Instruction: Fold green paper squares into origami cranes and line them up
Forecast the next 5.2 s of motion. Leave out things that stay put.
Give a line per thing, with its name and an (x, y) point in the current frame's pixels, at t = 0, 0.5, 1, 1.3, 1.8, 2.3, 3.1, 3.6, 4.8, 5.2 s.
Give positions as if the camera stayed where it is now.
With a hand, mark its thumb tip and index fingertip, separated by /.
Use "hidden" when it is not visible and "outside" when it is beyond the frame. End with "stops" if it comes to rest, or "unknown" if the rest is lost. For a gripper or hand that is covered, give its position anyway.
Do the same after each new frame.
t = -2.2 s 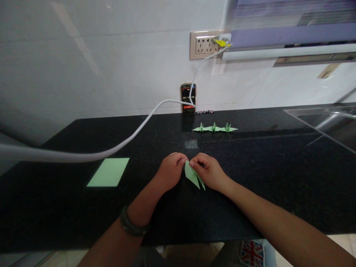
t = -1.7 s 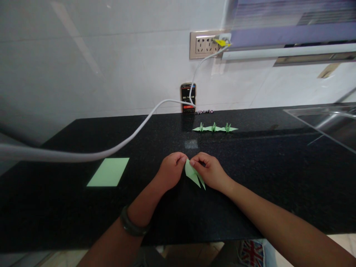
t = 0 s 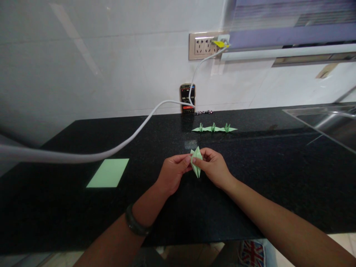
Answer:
partly folded green origami paper: (196, 161) (195, 161) (193, 162) (192, 162) (192, 163) (194, 166) (195, 169) (195, 170) stops
left hand: (191, 158)/(196, 155) (192, 160)/(194, 155) (192, 159)/(194, 157) (192, 158)/(193, 157) (192, 158)/(193, 158) (193, 158)/(193, 163) (196, 161)/(195, 166) (195, 161)/(195, 167) stops
right hand: (193, 159)/(195, 158) (195, 157)/(195, 158) (195, 157)/(195, 159) (194, 159)/(194, 159) (194, 159)/(194, 159) (196, 156)/(194, 159) (199, 153)/(198, 158) (193, 160)/(194, 161) stops

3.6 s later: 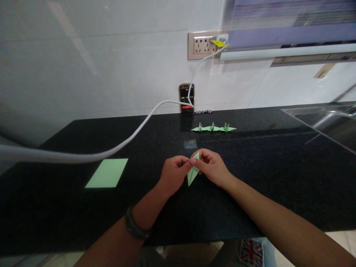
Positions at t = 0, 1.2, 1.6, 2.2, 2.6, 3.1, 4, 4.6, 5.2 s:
partly folded green origami paper: (194, 169) (194, 171) (194, 171) (194, 169) (195, 167) (193, 161) (195, 159) (202, 152) (194, 159)
left hand: (194, 161)/(194, 166) (194, 163)/(194, 167) (194, 164)/(194, 168) (195, 163)/(194, 168) (196, 166)/(196, 162) (195, 161)/(195, 164) (195, 162)/(197, 166) (191, 157)/(195, 159) (199, 169)/(198, 173)
right hand: (192, 160)/(193, 161) (191, 159)/(193, 162) (192, 159)/(193, 162) (205, 145)/(192, 158) (196, 155)/(200, 160) (194, 157)/(197, 154) (194, 158)/(194, 162) (203, 148)/(204, 152) (192, 161)/(193, 165)

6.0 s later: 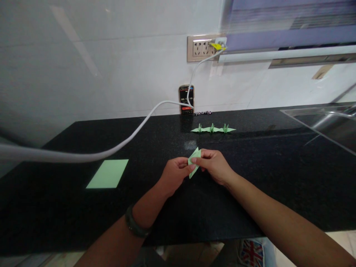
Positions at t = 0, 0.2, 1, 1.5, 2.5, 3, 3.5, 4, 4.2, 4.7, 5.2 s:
partly folded green origami paper: (194, 162) (193, 159) (191, 160) (192, 166) (193, 171) (186, 160) (185, 163) (187, 164) (187, 163) (191, 162) (189, 161)
left hand: (197, 165)/(197, 163) (195, 164)/(194, 162) (191, 160)/(192, 159) (194, 161)/(193, 164) (199, 167)/(199, 173) (186, 155)/(191, 159) (189, 158)/(189, 162) (188, 157)/(188, 165) (185, 154)/(190, 163) (188, 159)/(190, 164) (187, 157)/(190, 161)
right hand: (193, 160)/(194, 162) (193, 160)/(192, 161) (193, 158)/(194, 159) (195, 155)/(193, 155) (195, 155)/(197, 161) (190, 162)/(192, 164) (188, 166)/(190, 168) (189, 164)/(194, 170) (191, 163)/(194, 168) (192, 162)/(198, 168) (193, 155)/(193, 164)

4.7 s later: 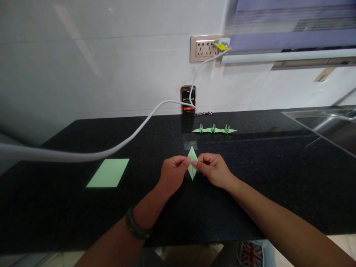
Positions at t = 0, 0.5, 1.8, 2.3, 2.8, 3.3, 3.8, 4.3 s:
partly folded green origami paper: (192, 163) (191, 162) (191, 153) (184, 151) (188, 157) (188, 158) (188, 160) (188, 161)
left hand: (190, 160)/(192, 165) (189, 158)/(191, 162) (182, 152)/(182, 156) (179, 149)/(183, 150) (189, 157)/(191, 156) (193, 159)/(193, 157) (192, 160)/(193, 160) (191, 160)/(193, 160)
right hand: (194, 163)/(200, 170) (195, 156)/(195, 165) (202, 151)/(203, 155) (195, 157)/(198, 163) (197, 158)/(195, 152) (196, 159)/(196, 158) (196, 160)/(195, 161) (194, 161)/(195, 160)

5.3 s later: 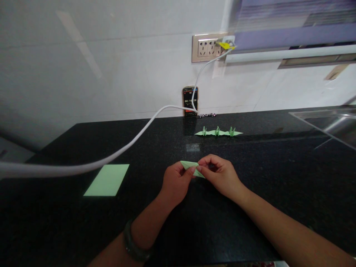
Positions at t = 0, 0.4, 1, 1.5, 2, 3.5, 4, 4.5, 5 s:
partly folded green origami paper: (193, 168) (193, 169) (189, 165) (185, 162) (189, 167) (191, 168) (192, 172) (192, 171) (190, 166)
left hand: (195, 168)/(197, 168) (196, 168)/(198, 168) (194, 166)/(196, 166) (190, 161)/(190, 160) (195, 164)/(196, 166) (191, 163)/(195, 164) (197, 168)/(197, 171) (196, 166)/(199, 169) (193, 165)/(195, 164)
right hand: (200, 167)/(199, 166) (202, 167)/(200, 170) (199, 173)/(192, 170) (194, 179)/(187, 168) (197, 167)/(198, 171) (197, 168)/(195, 169) (199, 167)/(199, 172) (198, 165)/(199, 171) (198, 170)/(196, 165)

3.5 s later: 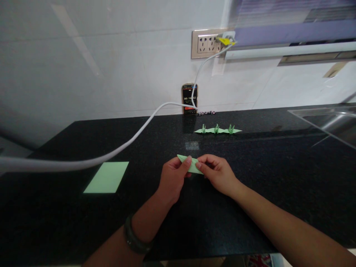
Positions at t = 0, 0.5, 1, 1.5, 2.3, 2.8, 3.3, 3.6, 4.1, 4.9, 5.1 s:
left hand: (191, 160)/(195, 161) (197, 164)/(197, 167) (196, 162)/(199, 165) (193, 161)/(195, 160) (196, 165)/(193, 158) (195, 165)/(195, 162) (195, 164)/(195, 165) (194, 164)/(194, 165) (195, 162)/(193, 165) (194, 161)/(193, 162) (193, 160)/(196, 163)

